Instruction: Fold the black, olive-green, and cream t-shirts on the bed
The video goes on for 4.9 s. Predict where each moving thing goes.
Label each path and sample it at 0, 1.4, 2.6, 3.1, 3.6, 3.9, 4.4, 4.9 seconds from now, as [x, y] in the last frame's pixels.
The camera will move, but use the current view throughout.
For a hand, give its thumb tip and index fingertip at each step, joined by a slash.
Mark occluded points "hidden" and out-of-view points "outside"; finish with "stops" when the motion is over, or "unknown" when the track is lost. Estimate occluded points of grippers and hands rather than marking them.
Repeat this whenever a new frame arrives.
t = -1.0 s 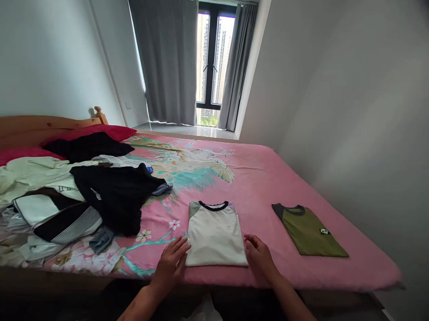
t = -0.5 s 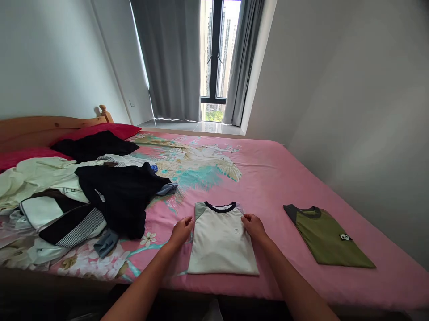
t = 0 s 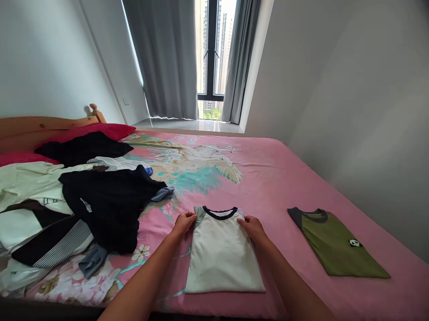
left hand: [200, 214]/[196, 217] [202, 224]/[200, 231] [197, 225]/[195, 232] [197, 223]/[194, 230] [201, 223]/[194, 229] [198, 224]/[193, 233] [198, 232]/[192, 239] [197, 239]/[189, 248]
right hand: [238, 219]/[239, 222] [251, 229]/[249, 235] [249, 227]/[250, 233] [247, 223]/[246, 228] [246, 223]/[248, 228] [248, 226]/[248, 231] [249, 232]/[249, 238] [252, 241]/[253, 249]

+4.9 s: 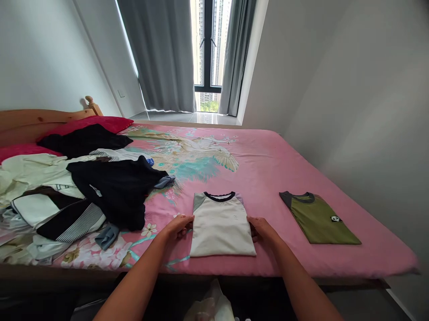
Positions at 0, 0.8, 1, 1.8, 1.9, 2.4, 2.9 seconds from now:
cream t-shirt with dark collar: [222, 225] [221, 225] [221, 228] [220, 228] [220, 229] [219, 230] [221, 235]
left hand: [197, 217]/[191, 225] [198, 231]/[189, 239] [197, 236]/[190, 246] [196, 242]/[190, 254] [195, 242]/[190, 253] [192, 242]/[190, 254] [192, 248]/[187, 262]
right hand: [246, 218]/[247, 225] [250, 232]/[255, 241] [252, 236]/[255, 244] [252, 242]/[255, 249] [251, 242]/[254, 249] [253, 244]/[254, 251] [253, 251]/[256, 258]

